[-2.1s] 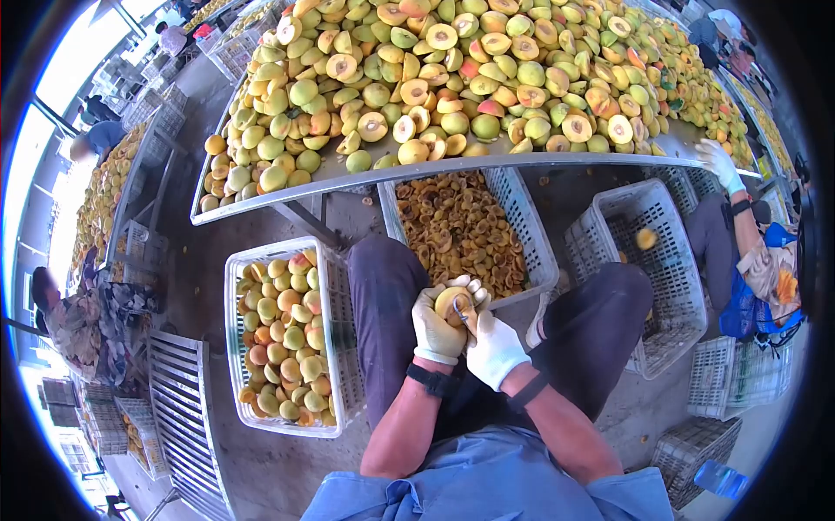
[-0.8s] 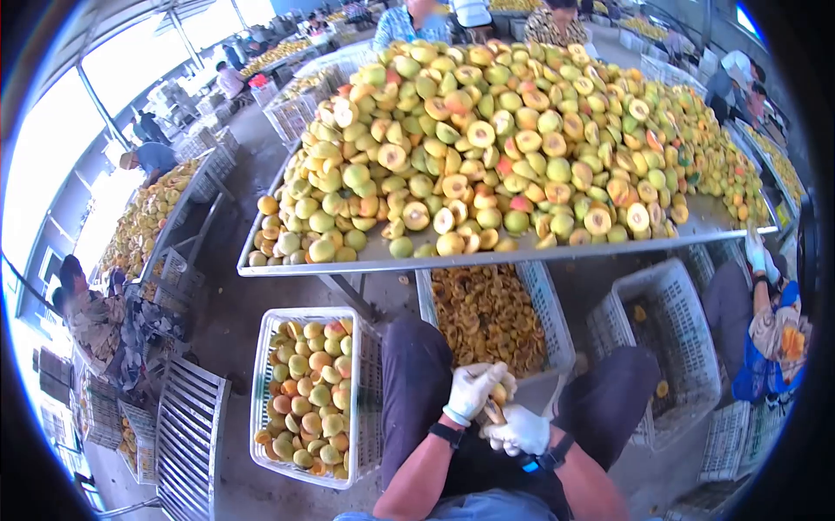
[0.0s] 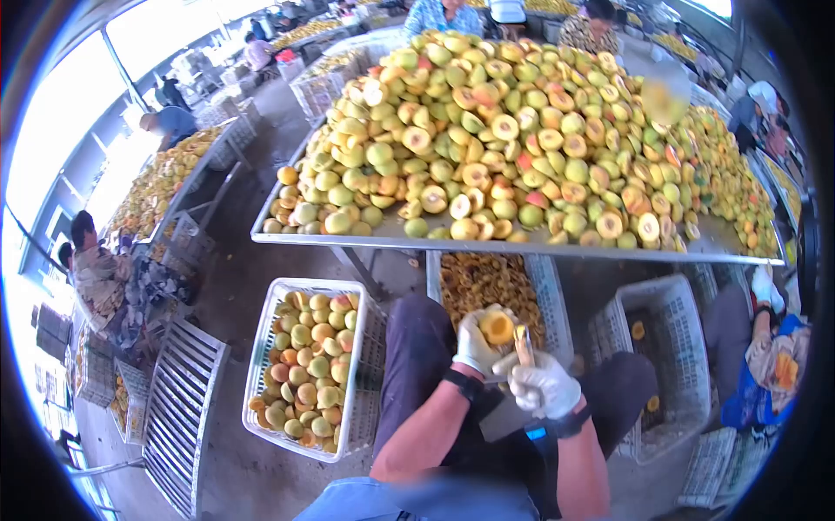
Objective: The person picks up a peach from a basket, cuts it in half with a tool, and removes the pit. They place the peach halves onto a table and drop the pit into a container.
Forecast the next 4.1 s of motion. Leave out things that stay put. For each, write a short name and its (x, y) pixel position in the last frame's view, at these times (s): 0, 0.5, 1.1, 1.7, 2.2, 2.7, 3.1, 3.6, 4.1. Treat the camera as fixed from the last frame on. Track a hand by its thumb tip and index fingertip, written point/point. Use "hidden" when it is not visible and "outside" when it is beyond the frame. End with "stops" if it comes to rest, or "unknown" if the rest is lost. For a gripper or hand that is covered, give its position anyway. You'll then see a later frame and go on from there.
wooden-handled pitting tool: (523, 346) (517, 345) (498, 378) (494, 393) (502, 386) (509, 379) (518, 373) (510, 375) (498, 374)
yellow peach half: (496, 328) (408, 318) hidden hidden hidden hidden hidden hidden hidden
yellow peach half: hidden hidden hidden hidden hidden (484, 250) (496, 346) (501, 349) (495, 358)
left hand: (485, 310)/(498, 307) (385, 300)/(412, 289) (335, 385)/(334, 383) (360, 290)/(354, 290) unknown
right hand: (516, 371)/(508, 373) (510, 362)/(515, 362) (501, 385)/(499, 384) (493, 405)/(491, 395) unknown

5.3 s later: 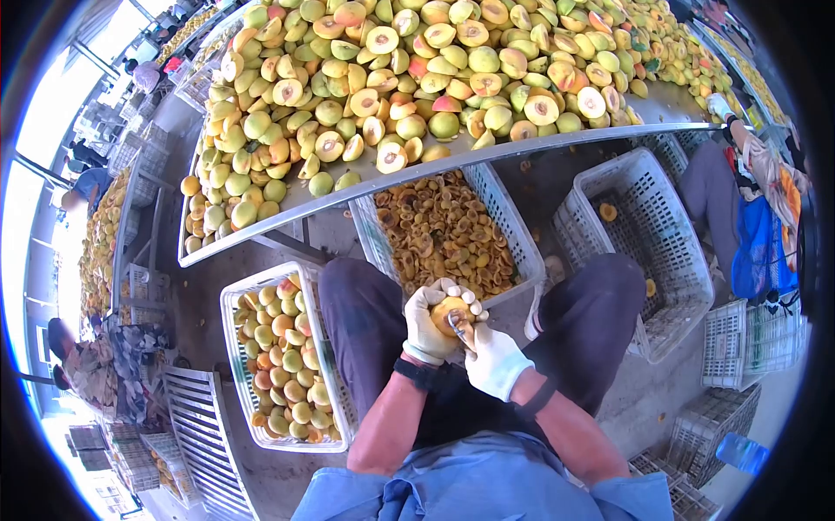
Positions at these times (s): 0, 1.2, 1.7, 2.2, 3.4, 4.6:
wooden-handled pitting tool: (462, 330) hidden hidden hidden (477, 345) hidden
yellow peach half: (451, 315) hidden hidden (496, 314) (481, 314) hidden

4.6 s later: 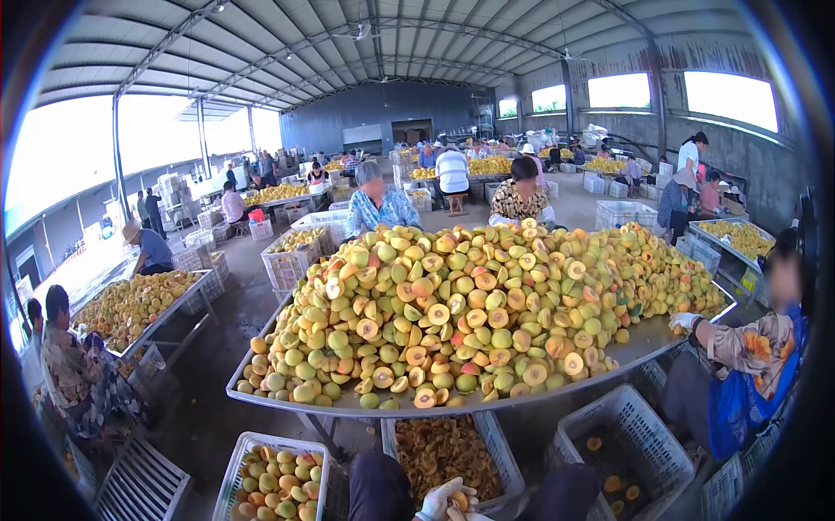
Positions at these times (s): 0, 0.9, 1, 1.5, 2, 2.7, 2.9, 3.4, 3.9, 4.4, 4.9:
wooden-handled pitting tool: hidden (468, 472) (473, 472) (470, 490) (468, 506) (451, 519) (453, 518) (462, 518) (442, 478) (436, 483) (439, 486)
yellow peach half: hidden (450, 466) (447, 468) (391, 458) outside hidden hidden hidden hidden hidden hidden
yellow peach half: hidden hidden hidden hidden hidden hidden hidden (306, 388) (345, 430) (425, 472) (430, 477)

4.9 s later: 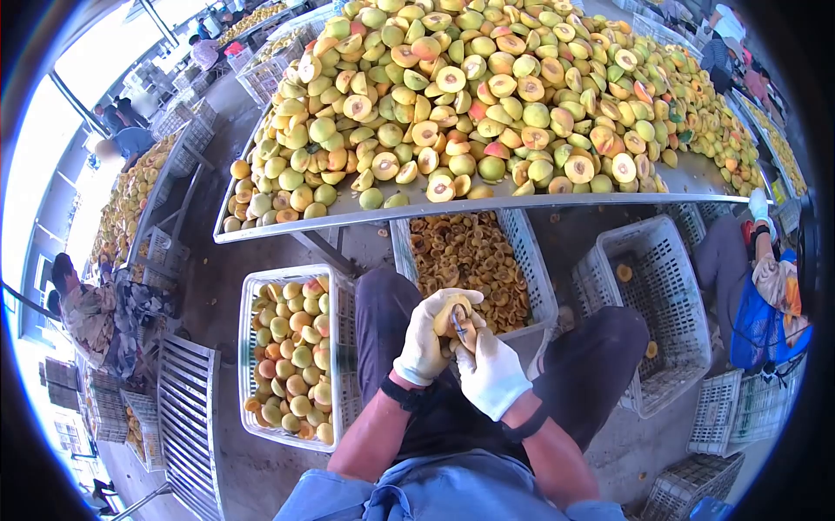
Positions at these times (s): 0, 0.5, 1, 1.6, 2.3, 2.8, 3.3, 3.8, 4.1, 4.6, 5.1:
wooden-handled pitting tool: (465, 328) (469, 341) (463, 348) (477, 338) (493, 314) (498, 342) (479, 347) (482, 341) (484, 338) (448, 313) (459, 312)
yellow peach half: (453, 315) (458, 322) (462, 326) (477, 313) (387, 294) (242, 302) hidden hidden hidden hidden hidden
yellow peach half: hidden hidden hidden hidden hidden hidden hidden (248, 199) (245, 214) (425, 291) (445, 295)
left hand: (437, 290)/(475, 298) (458, 291)/(480, 320) (467, 289)/(477, 304) (478, 287)/(491, 302) (351, 272)/(390, 263) (250, 296)/(235, 294) (257, 270)/(256, 270) (249, 198)/(234, 194) (225, 214)/(244, 201) (396, 260)/(446, 261) (428, 271)/(465, 268)
right hand: (458, 350)/(472, 343) (466, 363)/(473, 356) (463, 367)/(472, 362) (473, 363)/(470, 369) (495, 323)/(499, 318) (499, 350)/(502, 346) (481, 358)/(485, 353) (464, 370)/(469, 365) (479, 349)/(484, 341) (450, 334)/(456, 323) (461, 334)/(473, 329)

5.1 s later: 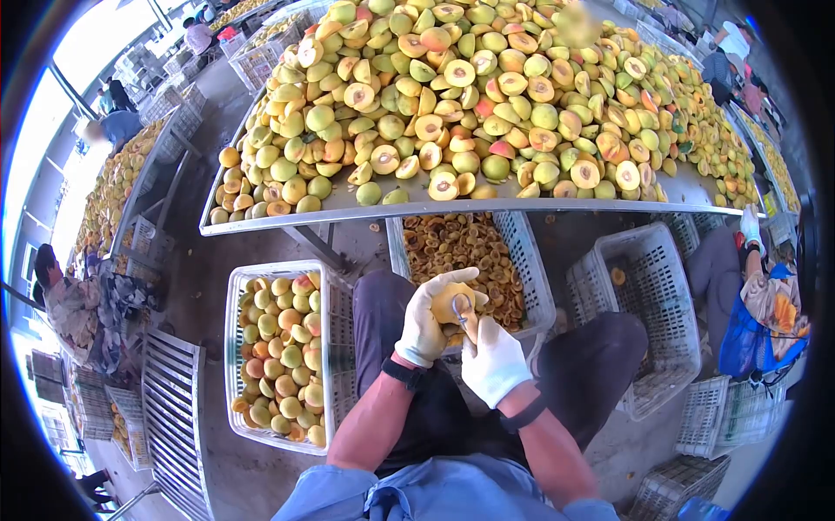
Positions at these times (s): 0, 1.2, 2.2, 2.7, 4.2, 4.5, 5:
wooden-handled pitting tool: (466, 319) (465, 319) (474, 333) (471, 337) (481, 348) (487, 352) (511, 316)
yellow peach half: (453, 302) (455, 304) (472, 311) (472, 311) (488, 328) (496, 335) (481, 288)
left hand: (437, 277)/(473, 273) (442, 280)/(467, 282) (467, 285)/(485, 300) (465, 289)/(486, 301) (495, 325)/(500, 324) (509, 324)/(503, 338) (471, 268)/(499, 270)
right hand: (467, 341)/(480, 336) (462, 341)/(470, 331) (469, 354)/(471, 347) (470, 355)/(472, 349) (479, 371)/(476, 371) (485, 379)/(480, 379) (512, 341)/(497, 347)

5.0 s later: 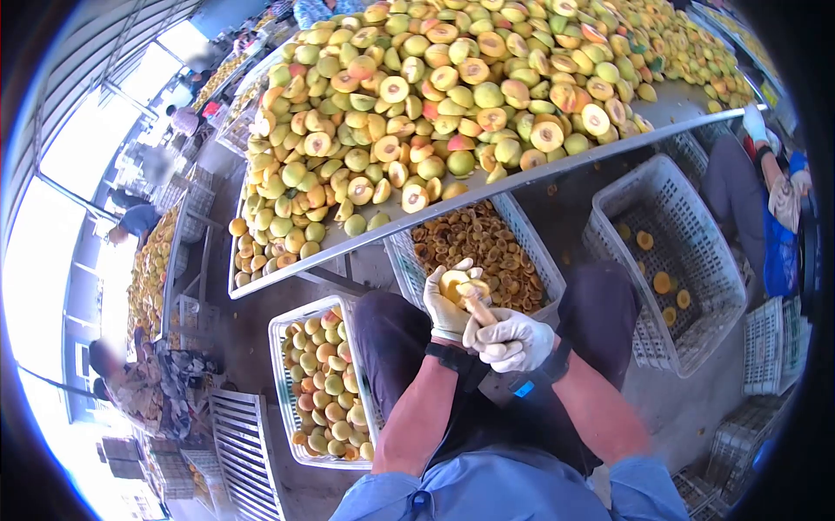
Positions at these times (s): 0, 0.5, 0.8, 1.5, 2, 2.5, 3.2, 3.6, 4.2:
wooden-handled pitting tool: (478, 307) (484, 296) (494, 313) (504, 329) (495, 324) (500, 347) (446, 303) (454, 291) (424, 294)
yellow peach half: (457, 285) (369, 330) (288, 379) (272, 335) hidden hidden hidden hidden hidden
yellow peach half: hidden hidden hidden hidden hidden (274, 221) (342, 264) (414, 265) (399, 280)
left hand: (442, 269)/(470, 264) (329, 312)/(373, 296) (268, 374)/(289, 363) (280, 331)/(270, 332) (253, 288)/(252, 286) (284, 224)/(268, 215) (318, 248)/(363, 241) (390, 265)/(425, 239) (378, 266)/(410, 253)
right hand: (484, 331)/(471, 340) (491, 308)/(487, 276) (498, 332)/(487, 303) (516, 338)/(505, 320) (503, 336)/(494, 316) (508, 357)/(503, 342) (451, 326)/(446, 304) (450, 314)/(456, 293) (427, 314)/(439, 308)

